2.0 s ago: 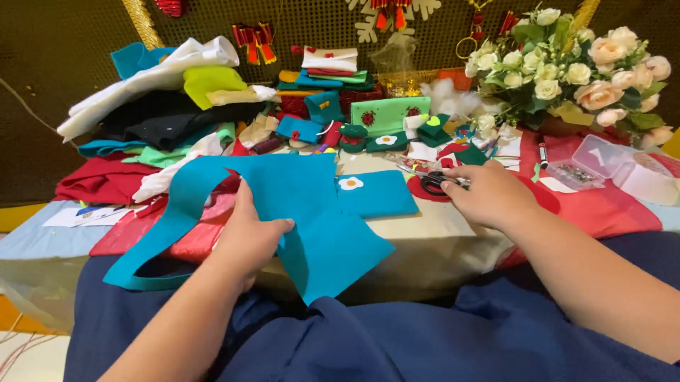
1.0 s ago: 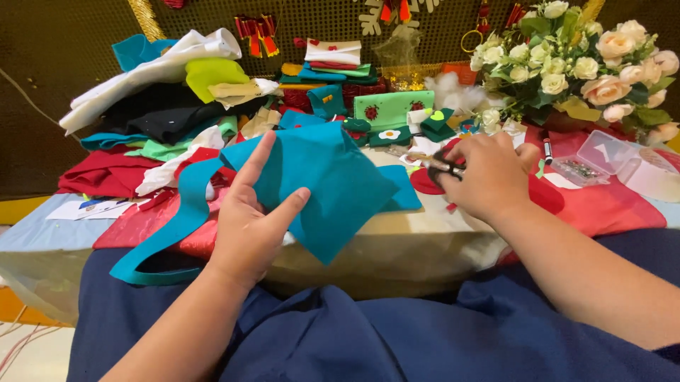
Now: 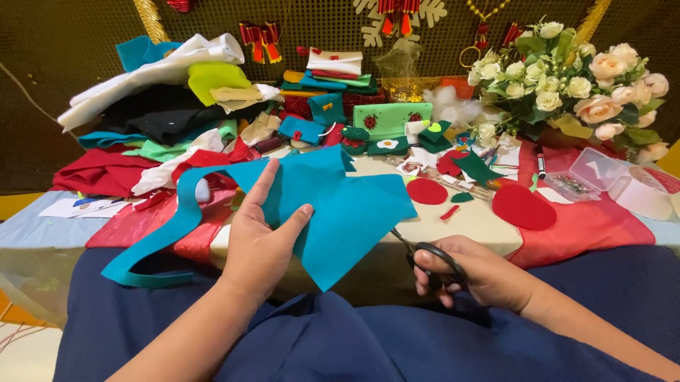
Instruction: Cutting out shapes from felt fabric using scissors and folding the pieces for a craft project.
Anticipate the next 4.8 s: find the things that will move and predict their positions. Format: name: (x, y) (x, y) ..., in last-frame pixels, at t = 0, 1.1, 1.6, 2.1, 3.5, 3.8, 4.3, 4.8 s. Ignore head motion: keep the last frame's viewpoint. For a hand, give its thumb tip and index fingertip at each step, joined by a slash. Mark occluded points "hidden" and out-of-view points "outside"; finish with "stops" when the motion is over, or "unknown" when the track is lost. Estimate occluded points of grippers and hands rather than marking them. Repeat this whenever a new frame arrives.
black-handled scissors: (423, 258) (424, 258) (421, 256) (429, 252) (419, 249) (415, 245) stops
large teal felt sheet with a long strip: (297, 193) (298, 199) (303, 200) (308, 205) (316, 203) (321, 206) (320, 206) (313, 203)
left hand: (310, 207)/(275, 160) (307, 209)/(270, 160) (312, 213)/(279, 162) (324, 244)/(296, 164) (332, 241)/(307, 160) (334, 244)/(308, 164) (333, 240)/(305, 166) (318, 224)/(291, 165)
right hand: (419, 253)/(422, 284) (412, 270)/(432, 288) (411, 266)/(427, 286) (422, 255)/(432, 277) (414, 257)/(426, 278) (408, 250)/(417, 272) (404, 251)/(415, 272) (399, 252)/(412, 274)

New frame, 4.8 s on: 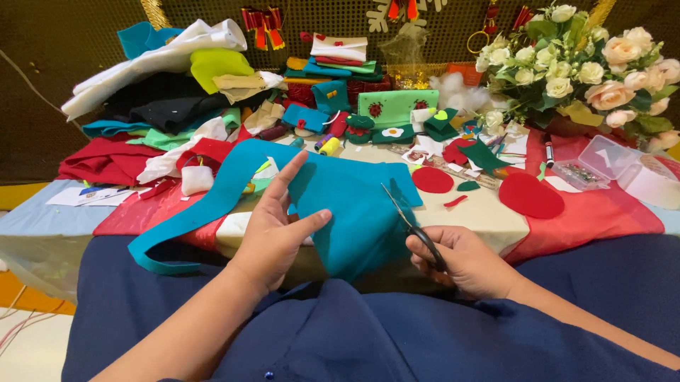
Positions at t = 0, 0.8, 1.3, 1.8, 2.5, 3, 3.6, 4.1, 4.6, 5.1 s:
black-handled scissors: (416, 231) (411, 218) (410, 211) (408, 220) (408, 225) (408, 219) (405, 211) stops
large teal felt sheet with a long strip: (319, 189) (322, 191) (325, 189) (325, 194) (326, 194) (331, 193) (335, 194) stops
left hand: (324, 210)/(296, 151) (342, 228)/(312, 154) (340, 228)/(311, 156) (326, 222)/(310, 164) (334, 229)/(312, 157) (333, 234)/(313, 160) (339, 238)/(320, 164) stops
right hand: (405, 239)/(417, 261) (400, 213)/(405, 247) (397, 201)/(407, 241) (391, 206)/(403, 251) (391, 227)/(413, 256) (397, 220)/(418, 250) (397, 208)/(417, 238) (399, 212)/(419, 243) (394, 210)/(419, 238) (390, 208)/(418, 238)

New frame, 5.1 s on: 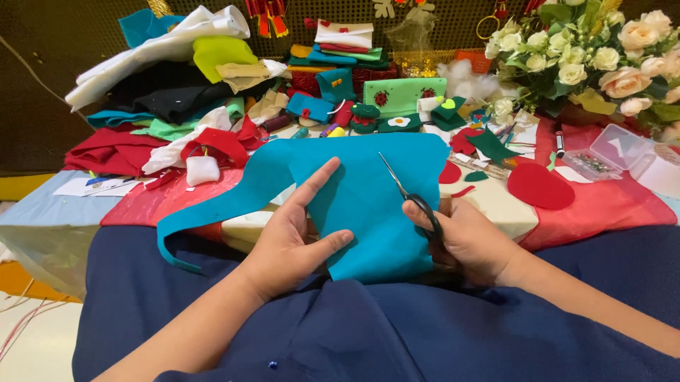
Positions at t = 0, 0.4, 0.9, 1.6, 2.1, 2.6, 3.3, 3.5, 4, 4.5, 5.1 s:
black-handled scissors: (410, 199) (409, 193) (408, 190) (409, 186) (416, 197) (530, 155) (498, 165) (505, 166) (500, 171) (505, 165) (499, 172)
large teal felt sheet with a long strip: (343, 185) (350, 183) (352, 183) (354, 182) (345, 182) (327, 169) (376, 158) (383, 152) stops
left hand: (343, 232)/(324, 155) (350, 238)/(333, 159) (351, 239)/(335, 159) (350, 243)/(338, 164) (338, 215)/(337, 164) (325, 199)/(319, 86) (345, 195)/(371, 91) (349, 164)/(364, 84) (353, 179)/(372, 90) (351, 174)/(368, 89) (353, 176)/(373, 86)
right hand: (397, 199)/(426, 229) (392, 186)/(421, 219) (396, 189)/(425, 220) (405, 187)/(417, 210) (410, 205)/(419, 214) (578, 165)/(539, 187) (537, 175)/(496, 208) (551, 174)/(516, 209) (545, 186)/(511, 215) (541, 180)/(526, 209) (531, 192)/(519, 209)

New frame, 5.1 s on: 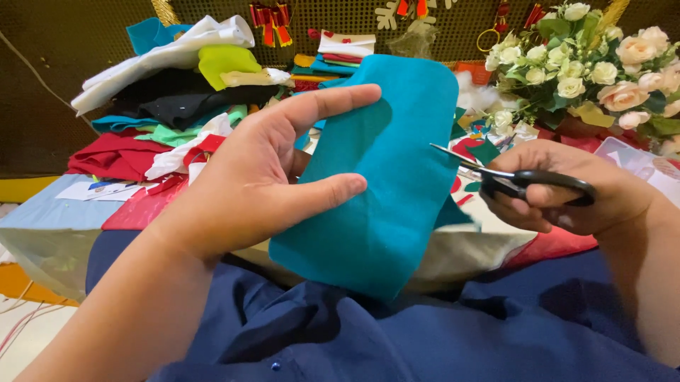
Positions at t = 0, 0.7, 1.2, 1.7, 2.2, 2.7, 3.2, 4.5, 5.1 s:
black-handled scissors: (501, 178) (483, 178) (477, 173) (476, 177) (459, 178) (446, 180) (445, 181) (471, 173) hidden
large teal felt sheet with a long strip: (388, 159) (386, 154) (379, 150) (378, 154) (373, 146) (366, 126) (369, 87) (142, 93) (142, 93)
rectangular teal felt piece: hidden hidden hidden hidden hidden hidden (376, 228) (356, 119) (334, 117)
left hand: (360, 180)/(380, 94) (367, 183)/(372, 89) (366, 187)/(366, 70) (372, 188)/(384, 95) (377, 197)/(395, 100) (375, 202)/(390, 104) (378, 205)/(394, 102) (281, 39)/(310, 35) (294, 73)/(308, 60)
right hand: (533, 199)/(521, 215) (502, 195)/(495, 219) (497, 191)/(492, 215) (496, 192)/(492, 220) (479, 193)/(479, 225) (461, 198)/(480, 210) (458, 197)/(473, 216) (464, 171)/(465, 174) (446, 171)/(428, 167)

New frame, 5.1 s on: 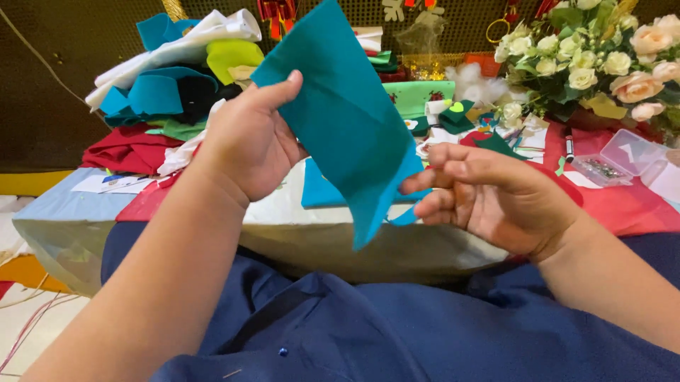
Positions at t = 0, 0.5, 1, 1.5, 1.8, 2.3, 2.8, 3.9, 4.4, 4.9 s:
rectangular teal felt piece: (340, 117) (376, 162) (379, 165) (390, 163) (389, 168) (383, 175) (390, 168) (398, 148) (398, 146) (421, 129)
left hand: (300, 73)/(314, 59) (325, 108)/(332, 97) (358, 127)/(388, 135) (374, 145)/(379, 137) (380, 169)/(366, 159) (363, 141)/(361, 144) (350, 127)/(360, 150) (391, 185)/(395, 126) (379, 199)/(403, 117) (410, 210)/(418, 141)
right hand: (452, 171)/(434, 166) (443, 167)/(426, 171) (456, 119)/(393, 156) (400, 193)/(391, 185) (398, 199)/(395, 182) (403, 180)/(392, 182) (424, 162)/(410, 170) (422, 166)/(421, 175) (437, 155)/(437, 168) (455, 139)/(469, 158)

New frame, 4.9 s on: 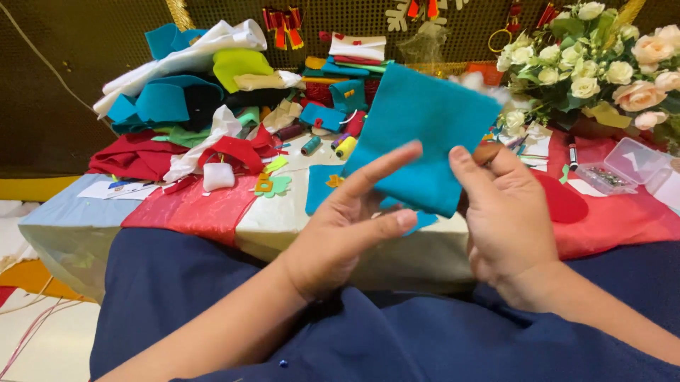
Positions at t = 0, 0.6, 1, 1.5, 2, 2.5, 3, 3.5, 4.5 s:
rectangular teal felt piece: (423, 138) (399, 154) (397, 164) (401, 181) (388, 195) (394, 201) (402, 203) (411, 221) (405, 214)
left hand: (413, 219)/(420, 151) (370, 162)/(312, 132) (366, 168)/(332, 147) (363, 170)/(359, 166) (361, 173)/(337, 184) (368, 181)/(371, 169) (369, 186)/(352, 178) (373, 191)/(355, 179) (378, 197)/(364, 175)
right hand: (457, 149)/(471, 167) (442, 159)/(450, 172) (435, 168)/(463, 179) (437, 170)/(428, 160) (411, 217)/(403, 180) (420, 222)/(405, 181) (423, 193)/(409, 182) (426, 196)/(407, 195) (429, 198)/(446, 174)

